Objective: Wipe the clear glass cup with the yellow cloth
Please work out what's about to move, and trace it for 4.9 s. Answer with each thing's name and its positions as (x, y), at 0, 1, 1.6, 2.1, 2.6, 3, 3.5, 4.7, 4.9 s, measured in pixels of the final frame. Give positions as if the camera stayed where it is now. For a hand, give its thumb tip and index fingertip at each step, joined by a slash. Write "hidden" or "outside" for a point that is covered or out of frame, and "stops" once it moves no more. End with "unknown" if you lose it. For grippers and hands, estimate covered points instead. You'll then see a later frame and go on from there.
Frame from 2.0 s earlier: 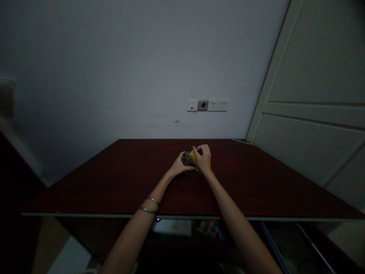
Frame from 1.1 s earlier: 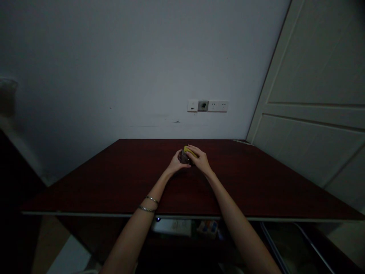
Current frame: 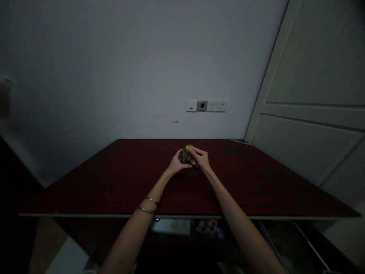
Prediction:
left hand: (192, 166)/(185, 151) (192, 166)/(188, 154) (193, 165)/(189, 157) (189, 160)/(187, 158) (190, 160)/(187, 158) (189, 158)/(187, 157) (191, 163)/(189, 156) (193, 165)/(188, 151) (192, 162)/(186, 151)
right hand: (190, 151)/(189, 146) (186, 154)/(184, 150) (188, 152)/(186, 150) (188, 152)/(183, 152) (189, 152)/(183, 152) (191, 149)/(188, 146) (191, 150)/(188, 148) stops

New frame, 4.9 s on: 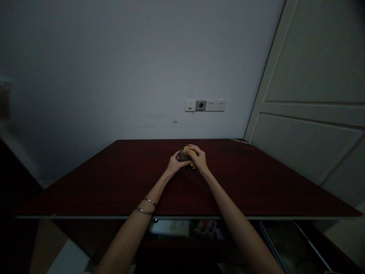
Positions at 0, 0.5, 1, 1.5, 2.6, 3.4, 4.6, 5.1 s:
left hand: (191, 163)/(185, 151) (192, 166)/(188, 152) (191, 163)/(186, 152) (189, 160)/(187, 155) (181, 153)/(185, 157) (189, 162)/(183, 150) (191, 167)/(185, 150) (190, 167)/(184, 151)

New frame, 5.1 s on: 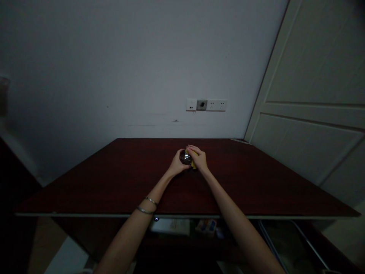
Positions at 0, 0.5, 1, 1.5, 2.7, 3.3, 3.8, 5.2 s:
left hand: (191, 166)/(185, 150) (190, 165)/(183, 150) (192, 162)/(185, 151) (191, 161)/(187, 153) (190, 163)/(184, 155) (191, 165)/(185, 157) (190, 160)/(184, 156) (182, 152)/(187, 156)
right hand: (189, 151)/(186, 148) (185, 155)/(183, 152) (189, 151)/(187, 148) (189, 150)/(187, 148) (187, 154)/(184, 152) (186, 154)/(184, 153) (187, 154)/(185, 152) (182, 161)/(186, 144)

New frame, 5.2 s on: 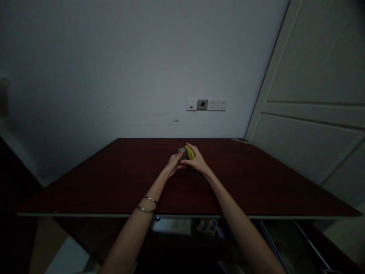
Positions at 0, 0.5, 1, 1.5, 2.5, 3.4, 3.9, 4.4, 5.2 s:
yellow cloth: (190, 153) (195, 152) (194, 160) (194, 160) (192, 154) (193, 154) (192, 154) (192, 155) (196, 158)
left hand: (183, 152)/(187, 156) (185, 155)/(188, 157) (191, 166)/(185, 148) (190, 163)/(185, 150) (191, 160)/(186, 151) (192, 162)/(187, 153) (192, 163)/(187, 153) (192, 164)/(188, 153) (194, 166)/(189, 153)
right hand: (183, 161)/(187, 143) (187, 153)/(192, 143) (189, 149)/(187, 149) (190, 148)/(187, 149) (188, 151)/(187, 145) (189, 150)/(187, 146) (187, 153)/(185, 149) (187, 153)/(185, 150) (191, 149)/(190, 147)

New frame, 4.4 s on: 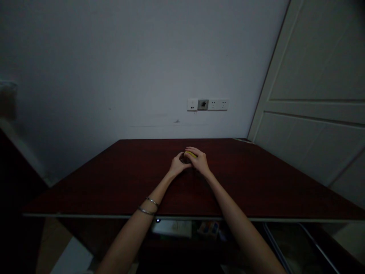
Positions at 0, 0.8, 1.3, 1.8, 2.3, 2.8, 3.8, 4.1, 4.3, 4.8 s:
left hand: (193, 165)/(188, 154) (194, 167)/(189, 153) (194, 164)/(189, 153) (192, 162)/(187, 152) (192, 161)/(187, 152) (190, 159)/(187, 151) (189, 157)/(188, 155) (184, 153)/(186, 156) (184, 153)/(186, 157) (188, 160)/(187, 158)
right hand: (188, 154)/(185, 150) (192, 150)/(191, 148) (192, 149)/(190, 147) (191, 149)/(189, 147) (191, 150)/(189, 147) (190, 151)/(188, 148) (192, 149)/(190, 148) (187, 159)/(187, 144) (185, 163)/(187, 144) (188, 153)/(191, 145)

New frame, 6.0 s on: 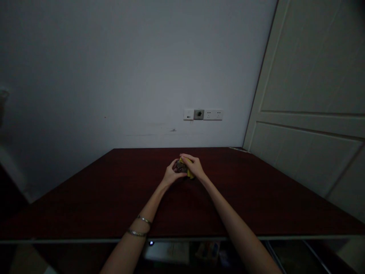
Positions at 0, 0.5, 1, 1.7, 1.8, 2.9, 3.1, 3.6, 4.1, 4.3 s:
right hand: (183, 158)/(180, 156) (182, 164)/(179, 160) (181, 167)/(177, 163) (184, 162)/(181, 160) (186, 160)/(183, 158) (185, 162)/(183, 160) (185, 163)/(183, 161) (185, 164)/(182, 162) (187, 162)/(184, 160) (186, 165)/(183, 163)

